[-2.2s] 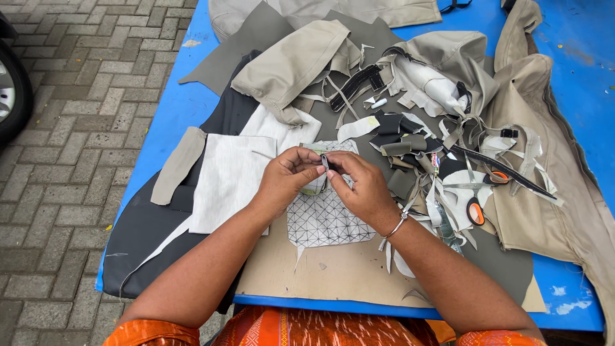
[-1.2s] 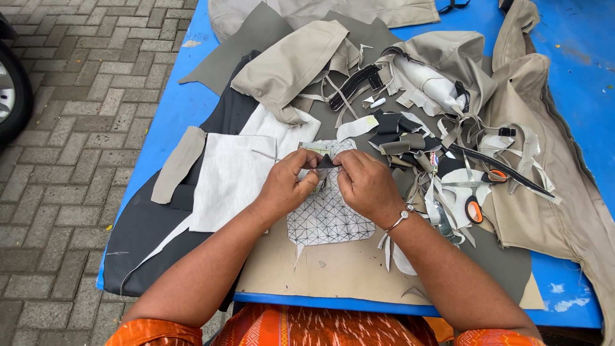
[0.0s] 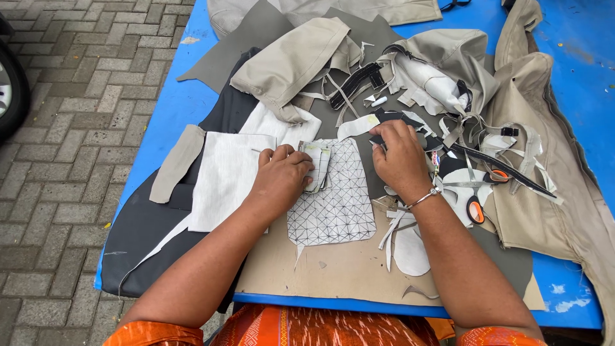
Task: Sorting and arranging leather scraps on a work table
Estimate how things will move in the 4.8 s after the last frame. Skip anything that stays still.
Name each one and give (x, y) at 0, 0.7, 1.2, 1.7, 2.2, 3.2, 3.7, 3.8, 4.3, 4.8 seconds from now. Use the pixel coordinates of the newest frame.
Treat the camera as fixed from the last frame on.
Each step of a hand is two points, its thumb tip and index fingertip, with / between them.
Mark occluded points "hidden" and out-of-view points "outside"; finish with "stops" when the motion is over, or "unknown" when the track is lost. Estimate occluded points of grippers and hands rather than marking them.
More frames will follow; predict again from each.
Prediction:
black leather scrap with grid-marked backing: hidden hidden (332, 155) (334, 165) (325, 157) (328, 165) (313, 163) (314, 164) (313, 149) (313, 149)
left hand: (309, 179)/(309, 170) (320, 177)/(321, 168) (327, 167)/(322, 151) (327, 174)/(320, 156) (317, 156)/(320, 146) (317, 168)/(321, 155) (306, 170)/(311, 160) (309, 173)/(311, 161) (324, 167)/(328, 161) (326, 165)/(327, 163)
right hand: (378, 146)/(373, 133) (375, 149)/(379, 135) (345, 156)/(340, 155) (335, 183)/(334, 156) (337, 164)/(332, 157) (337, 158)/(347, 139) (395, 160)/(398, 138) (394, 160)/(393, 150) (340, 167)/(340, 152) (336, 172)/(329, 162)

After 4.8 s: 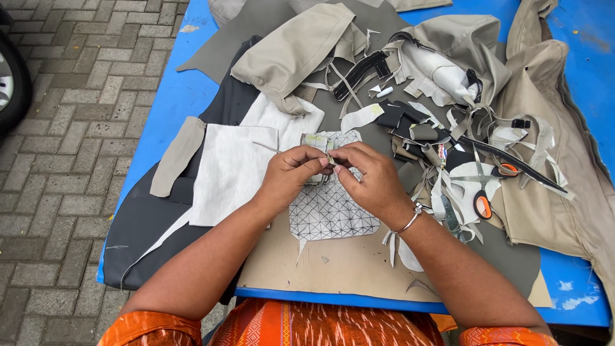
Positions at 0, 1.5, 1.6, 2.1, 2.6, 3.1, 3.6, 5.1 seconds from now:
gray leather scrap with yellowish backing: (330, 161) (324, 159) (321, 156) (315, 153) (314, 153) hidden hidden hidden
white wavy leather strip with yellow tip: (362, 116) (362, 116) (362, 116) (362, 116) (362, 113) (316, 152) (313, 150) (315, 143)
left hand: (328, 158)/(330, 156) (317, 158)/(311, 141) (311, 151)/(307, 142) (312, 164)/(313, 154) (306, 160)/(310, 155) (307, 158)/(312, 155) (313, 166)/(312, 154) (323, 162)/(323, 155)
right hand: (338, 165)/(332, 154) (345, 156)/(333, 160) (341, 159)/(329, 160) (330, 171)/(324, 161) (346, 145)/(350, 122) (328, 192)/(323, 193) (382, 134)/(379, 120) (329, 167)/(328, 150)

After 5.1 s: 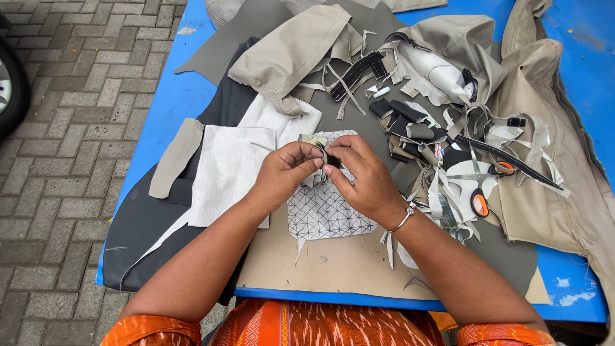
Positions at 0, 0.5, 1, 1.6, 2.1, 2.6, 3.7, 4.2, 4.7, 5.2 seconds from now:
dark leather scrap with pale green backing: (329, 159) (327, 159) (310, 160) (315, 159) (318, 151) (318, 151) (318, 151) (318, 151) hidden hidden
gray-beige leather strip: hidden hidden hidden hidden hidden hidden (362, 141) (348, 163) (329, 155) (315, 162)
left hand: (321, 161)/(321, 153) (323, 167)/(324, 161) (303, 132)/(303, 119) (312, 172)/(312, 151) (319, 171)/(316, 148) (323, 176)/(322, 158) (338, 173)/(340, 153) (347, 172)/(345, 165) (317, 143)/(318, 129) (319, 148)/(315, 144)
right hand: (327, 166)/(326, 148) (337, 159)/(331, 158) (325, 172)/(323, 176) (334, 163)/(332, 168) (405, 134)/(402, 130) (380, 154)/(387, 129) (359, 149)/(362, 127) (351, 165)/(351, 146) (341, 170)/(333, 176) (312, 168)/(312, 177)

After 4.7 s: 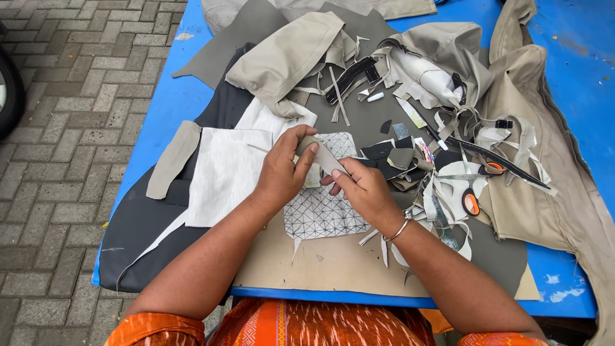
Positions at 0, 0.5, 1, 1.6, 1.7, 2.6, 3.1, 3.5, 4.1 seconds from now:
gray-beige leather strip: (324, 157) (311, 164) (313, 163) (314, 165) hidden hidden hidden hidden hidden
black leather rectangle with yellow-edged backing: (372, 168) (372, 168) (358, 172) (347, 157) (343, 152) (351, 158) (321, 150) (310, 154) (309, 140)
left hand: (312, 145)/(313, 131) (315, 150)/(310, 147) (316, 181)/(314, 152) (327, 165)/(325, 156) (331, 167)/(326, 160) (329, 166)/(317, 150) (307, 159)/(308, 142) (299, 166)/(302, 152) (333, 174)/(335, 163)
right hand: (335, 172)/(328, 178) (308, 170)/(307, 179) (362, 188)/(361, 160) (357, 168)/(353, 160) (355, 162)/(352, 155) (369, 154)/(370, 142) (367, 150)/(368, 138) (368, 176)/(367, 159) (361, 157)/(372, 145)

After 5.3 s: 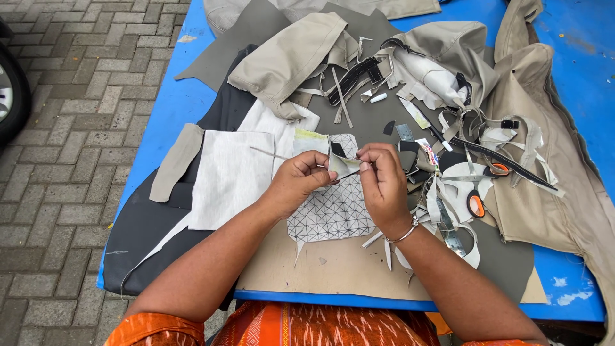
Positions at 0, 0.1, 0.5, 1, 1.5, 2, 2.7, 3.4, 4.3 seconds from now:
black leather patch with yellow-striped backing: (342, 161) (347, 163) (347, 160) (319, 151) (313, 153) (310, 145) (310, 145) hidden hidden
gray leather patch with white and yellow backing: hidden hidden hidden hidden hidden (357, 162) (350, 155) (311, 152) (310, 141)
black leather patch with lined white backing: hidden hidden hidden hidden hidden hidden hidden (375, 166) (342, 179)
left hand: (337, 174)/(333, 168) (337, 177)/(334, 169) (336, 173)/(321, 152) (308, 159)/(314, 144) (310, 169)/(313, 159) (343, 182)/(342, 168) (334, 175)/(329, 171) (304, 163)/(305, 152) (337, 183)/(335, 161)
right hand: (368, 159)/(364, 161) (369, 160)/(366, 159) (372, 153)/(367, 151) (364, 154)/(370, 139) (389, 171)/(398, 152) (356, 162)/(357, 153) (369, 158)/(369, 155) (370, 164)/(371, 153) (355, 168)/(356, 157)

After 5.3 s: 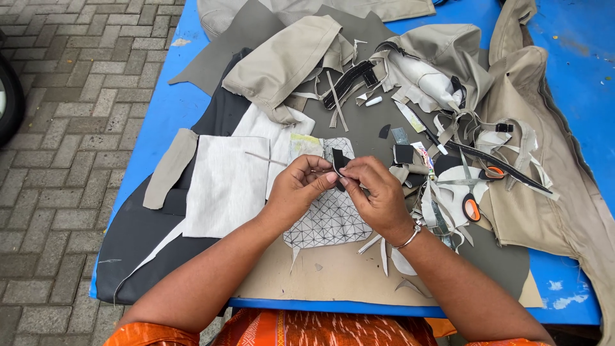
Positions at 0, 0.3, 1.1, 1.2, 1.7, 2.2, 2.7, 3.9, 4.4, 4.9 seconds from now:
black leather patch with lined white backing: (338, 175) (339, 177) (358, 177) (359, 181) (328, 175) (306, 161) (309, 162) (305, 149) stops
folded black leather square: (339, 158) (339, 158) (339, 158) (339, 158) (339, 158) (337, 173) (338, 174) (336, 179) (338, 182) (337, 177)
left hand: (333, 177)/(327, 166) (333, 180)/(326, 168) (337, 181)/(324, 167) (338, 186)/(329, 174) (312, 170)/(309, 168) (306, 173)/(304, 154) (308, 172)/(309, 164) (338, 191)/(334, 168) (336, 191)/(339, 172) (326, 184)/(334, 174)
right hand: (345, 175)/(341, 172) (341, 177)/(338, 177) (376, 153)/(370, 151) (374, 156)/(369, 159) (360, 162)/(355, 159) (348, 185)/(343, 172) (351, 178)/(350, 170) (346, 174)/(342, 174) (347, 174)/(346, 175) (347, 180)/(343, 179)

